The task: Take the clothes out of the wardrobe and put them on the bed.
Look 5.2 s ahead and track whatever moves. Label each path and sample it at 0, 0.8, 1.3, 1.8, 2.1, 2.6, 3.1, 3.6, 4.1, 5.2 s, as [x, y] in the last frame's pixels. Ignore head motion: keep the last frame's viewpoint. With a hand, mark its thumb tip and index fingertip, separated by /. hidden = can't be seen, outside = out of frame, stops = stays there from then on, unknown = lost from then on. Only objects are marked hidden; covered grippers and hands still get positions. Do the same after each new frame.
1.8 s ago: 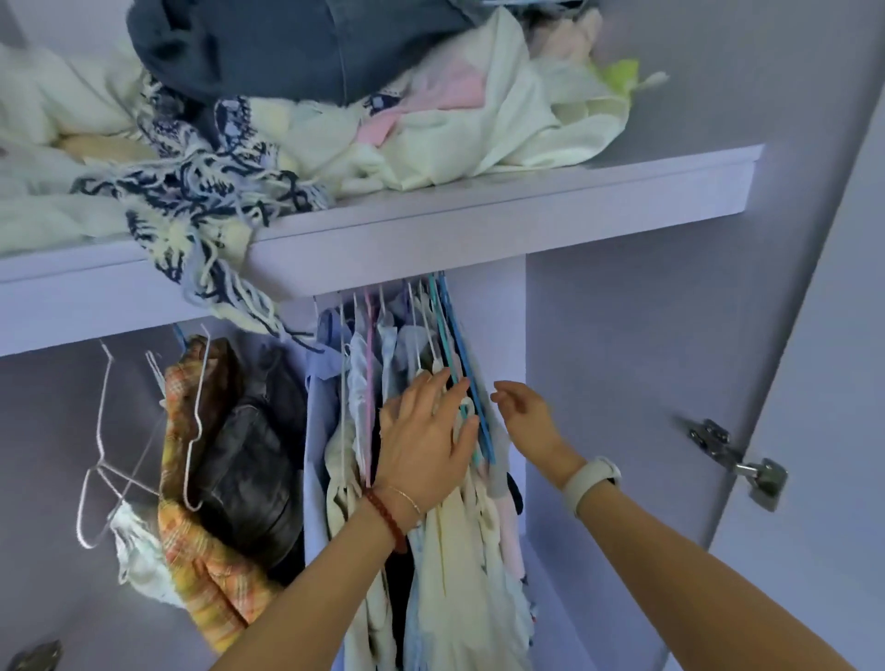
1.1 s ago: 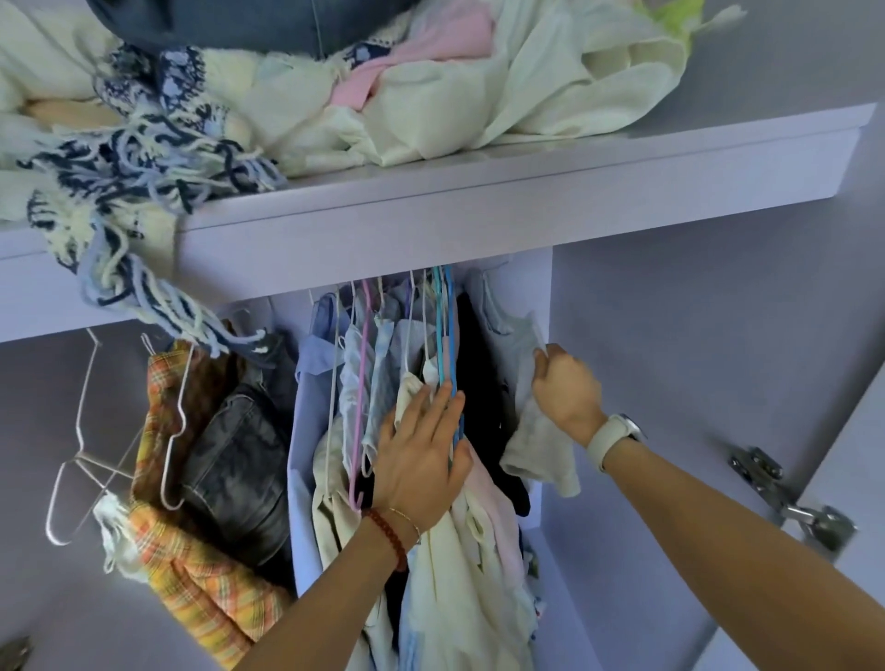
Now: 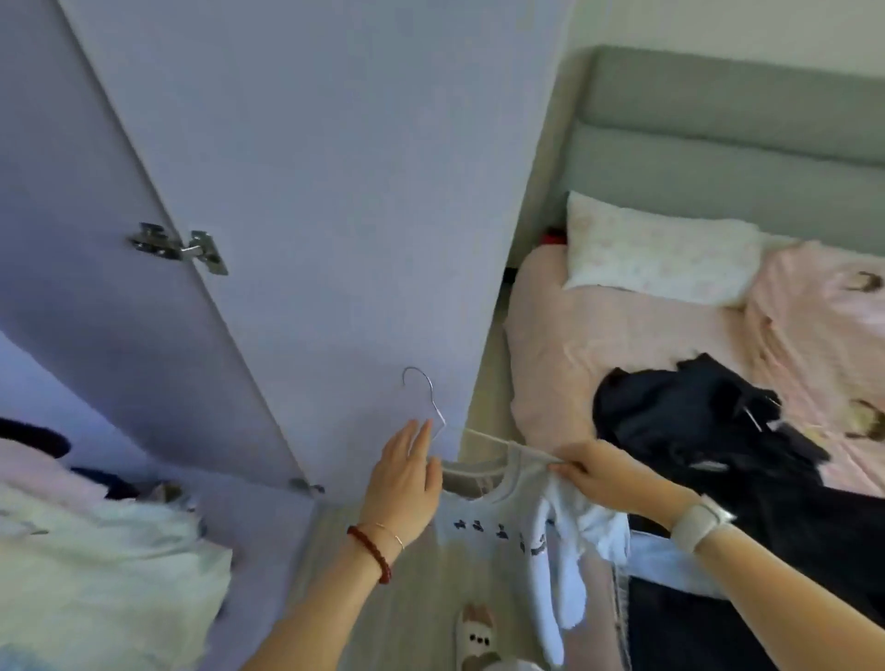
grey printed T-shirt on white hanger: [505, 540] [729, 358] [709, 410] [702, 407] stops
black trousers on blue hanger: [35, 437] [35, 437] [35, 437] [35, 437] [35, 437] [35, 437] outside outside outside [653, 494]
left hand: [435, 449]/[426, 409] [724, 383]/[722, 363] [667, 441]/[662, 428] [611, 408]/[615, 387] [469, 423]/[464, 416] outside outside outside outside [800, 372]/[772, 381]
right hand: [547, 461]/[556, 484] [843, 374]/[843, 389] [773, 462]/[764, 454] [671, 405]/[659, 394] [520, 414]/[501, 406] [64, 465]/[31, 457] outside outside outside outside/[872, 480]

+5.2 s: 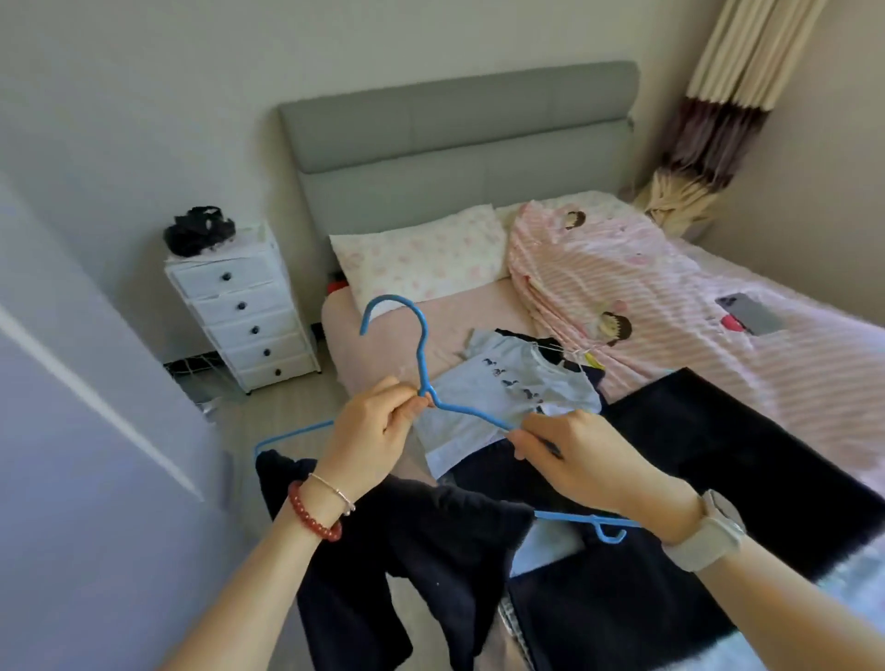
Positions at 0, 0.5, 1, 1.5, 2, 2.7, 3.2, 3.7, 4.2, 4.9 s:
black trousers on blue hanger: [408, 553] [584, 496] [575, 524] [630, 484] stops
left hand: [429, 393]/[426, 404] [741, 334]/[739, 322] [670, 420]/[666, 398] [480, 404]/[473, 395] outside unknown
right hand: [507, 427]/[527, 452] [810, 409]/[798, 413] [808, 479]/[825, 450] [535, 395]/[522, 387] outside unknown

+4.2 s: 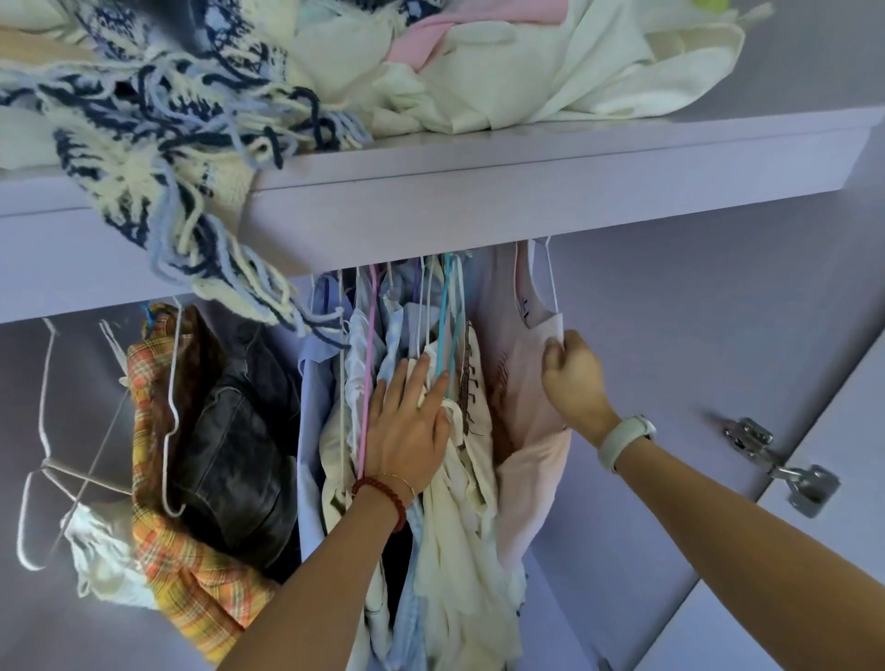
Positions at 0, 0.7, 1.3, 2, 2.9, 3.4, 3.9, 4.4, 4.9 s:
pink printed T-shirt on white hanger: [526, 422] outside hidden hidden outside outside stops
left hand: [438, 409]/[442, 384] [695, 614]/[689, 552] unknown
right hand: [553, 339]/[557, 360] outside unknown

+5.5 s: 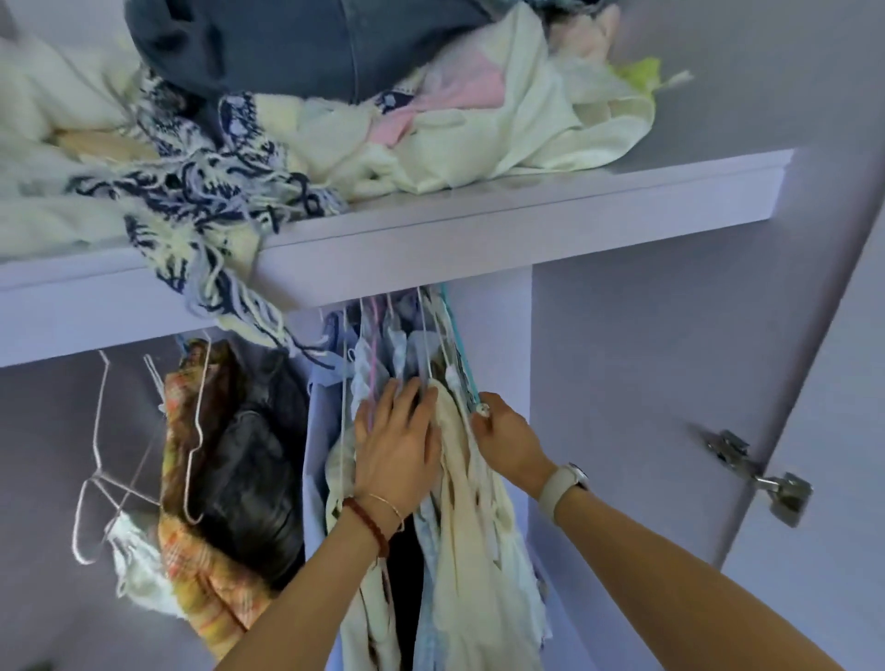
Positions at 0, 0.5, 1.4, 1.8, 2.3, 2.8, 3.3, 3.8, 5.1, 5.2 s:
cream strappy dress on teal hanger: [501, 526] [519, 486] outside hidden hidden hidden hidden hidden hidden hidden
left hand: [432, 424]/[431, 399] [476, 424]/[471, 412] [869, 608]/[875, 576] unknown
right hand: [475, 412]/[471, 402] [550, 363]/[540, 371] outside unknown

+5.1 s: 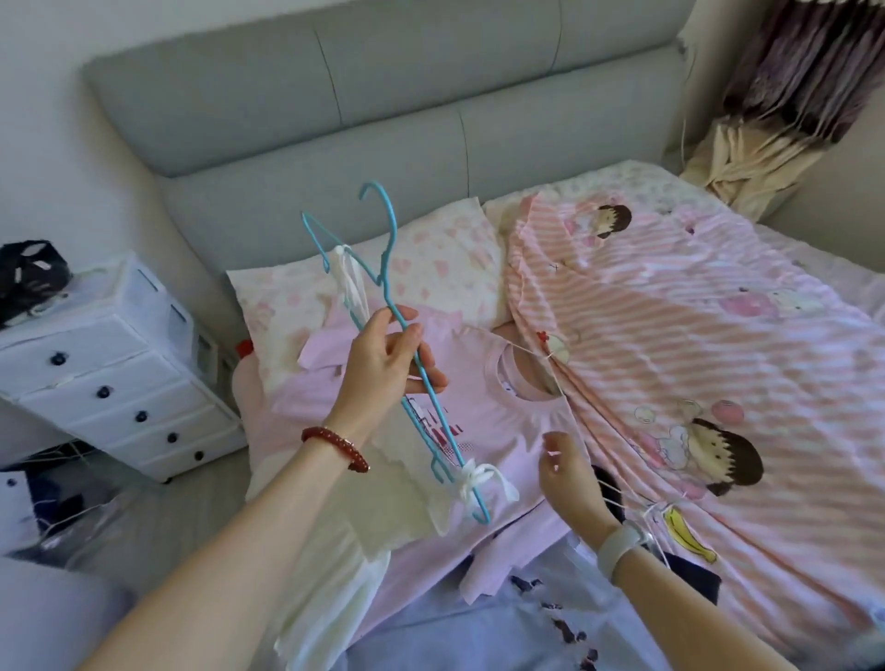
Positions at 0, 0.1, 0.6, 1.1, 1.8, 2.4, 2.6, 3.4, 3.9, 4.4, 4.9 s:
pink printed T-shirt on white hanger: [456, 429] [456, 429] [486, 427] [498, 387] [762, 186] outside hidden hidden hidden hidden hidden
cream strappy dress on teal hanger: [366, 519] [372, 519] [386, 507] [373, 492] [423, 388] [528, 468] stops
left hand: [415, 325]/[417, 317] [428, 331]/[432, 324] [443, 332]/[448, 331] [444, 296]/[460, 299] [522, 159]/[533, 191] [679, 288]/[643, 256] [746, 223]/[713, 178] unknown
right hand: [544, 455]/[541, 436] [572, 461]/[575, 439] [560, 438]/[572, 426] [538, 371]/[540, 382] [853, 186]/[862, 220] outside outside unknown

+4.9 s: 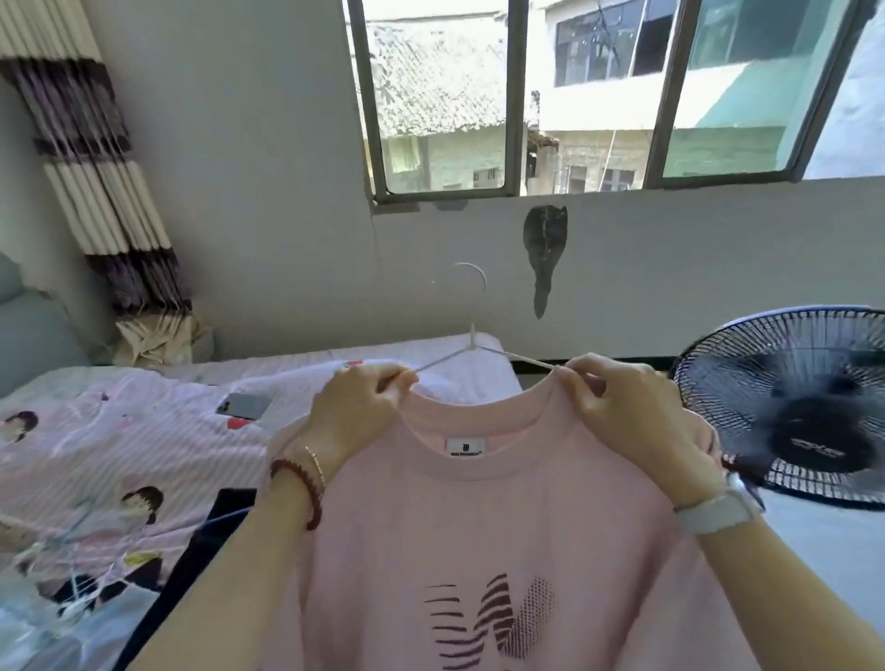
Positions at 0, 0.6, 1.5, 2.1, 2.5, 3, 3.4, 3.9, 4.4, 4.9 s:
pink printed T-shirt on white hanger: [484, 581] [494, 621] [404, 665] stops
left hand: [410, 369]/[418, 383] [446, 466]/[433, 444] outside unknown
right hand: [559, 365]/[558, 366] [529, 465]/[532, 457] outside unknown

